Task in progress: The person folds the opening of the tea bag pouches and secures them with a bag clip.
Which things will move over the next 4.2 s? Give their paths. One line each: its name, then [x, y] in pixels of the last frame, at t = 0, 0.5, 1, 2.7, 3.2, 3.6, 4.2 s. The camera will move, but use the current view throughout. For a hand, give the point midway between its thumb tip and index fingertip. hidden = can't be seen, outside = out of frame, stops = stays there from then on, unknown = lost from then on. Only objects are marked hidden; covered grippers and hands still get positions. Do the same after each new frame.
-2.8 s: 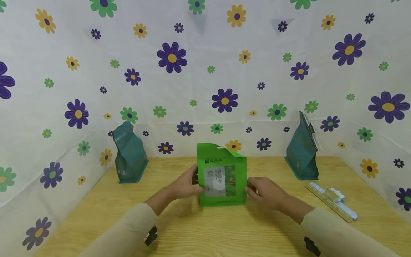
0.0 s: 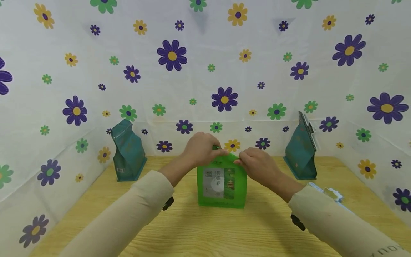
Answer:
beige and white bag clip: [331, 194] [331, 194] hidden hidden hidden [317, 197] [285, 179]

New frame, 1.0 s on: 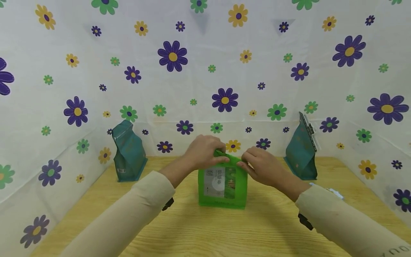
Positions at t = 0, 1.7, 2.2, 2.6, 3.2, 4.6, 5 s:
beige and white bag clip: hidden hidden hidden [318, 197] [286, 179] [261, 164] [248, 162]

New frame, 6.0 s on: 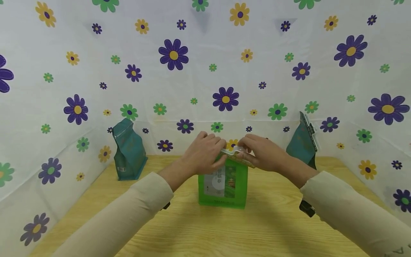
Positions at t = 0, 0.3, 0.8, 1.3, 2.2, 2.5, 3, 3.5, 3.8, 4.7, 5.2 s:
bright green tea pouch: [223, 180] [223, 180] [223, 177] [223, 177] [223, 177] [224, 176] [228, 175] [243, 172] [252, 168] [278, 156] [277, 155]
beige and white bag clip: [236, 156] [235, 154] [234, 155] [234, 155] [234, 155] [235, 154] [239, 154] [255, 152] [266, 149] [293, 139] [289, 138]
left hand: [217, 151] [214, 149] [201, 144] [198, 159] [201, 172] [202, 171] [199, 170] [181, 167] [169, 164] [130, 160] [125, 155]
right hand: [230, 151] [232, 151] [237, 158] [234, 171] [231, 178] [230, 175] [233, 175] [247, 174] [257, 169] [279, 165] [276, 161]

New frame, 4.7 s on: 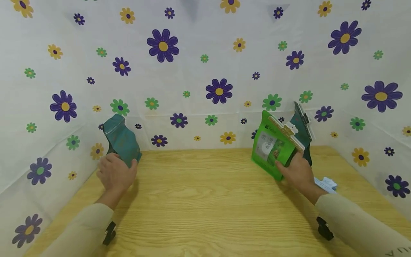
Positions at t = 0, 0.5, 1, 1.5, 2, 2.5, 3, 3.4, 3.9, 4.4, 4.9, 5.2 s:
dark teal tea pouch: [123, 141] [122, 142] [122, 143] [125, 148] [134, 151] [152, 154] [167, 157] [178, 160] [196, 166] [210, 173] [221, 177] [221, 177]
left hand: [123, 157] [118, 152] [116, 152] [119, 157] [129, 160] [143, 159] [157, 160] [166, 162] [183, 168] [195, 172] [207, 167] [209, 149]
right hand: [274, 157] [271, 154] [265, 159] [267, 149] [272, 149] [263, 160] [252, 160] [243, 162] [235, 163] [229, 161] stops

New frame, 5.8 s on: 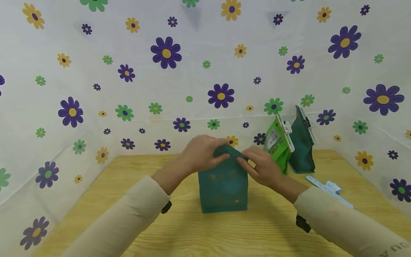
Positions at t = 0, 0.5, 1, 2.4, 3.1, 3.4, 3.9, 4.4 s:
light blue bag clip: [330, 191] [330, 191] [330, 191] [330, 191] [330, 191] [328, 193] [326, 192] [310, 189]
right hand: [229, 158] [226, 156] [229, 161] [265, 164] [306, 170] [316, 180] [316, 182] [295, 177]

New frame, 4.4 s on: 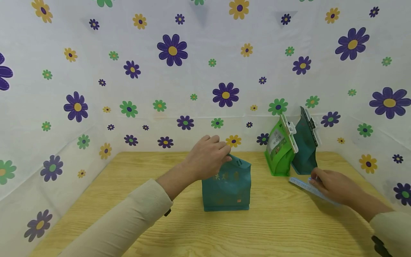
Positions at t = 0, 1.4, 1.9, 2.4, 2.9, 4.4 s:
dark teal tea pouch: [226, 183] [226, 183] [227, 182] [227, 183] [226, 181] [253, 161]
light blue bag clip: [313, 191] [259, 163] [243, 157] [240, 156] [242, 157] [265, 144]
left hand: [220, 155] [220, 156] [224, 151] [222, 149] [206, 145] [195, 168]
right hand: [298, 178] [254, 156] [237, 150] [235, 150] [239, 160] [253, 161]

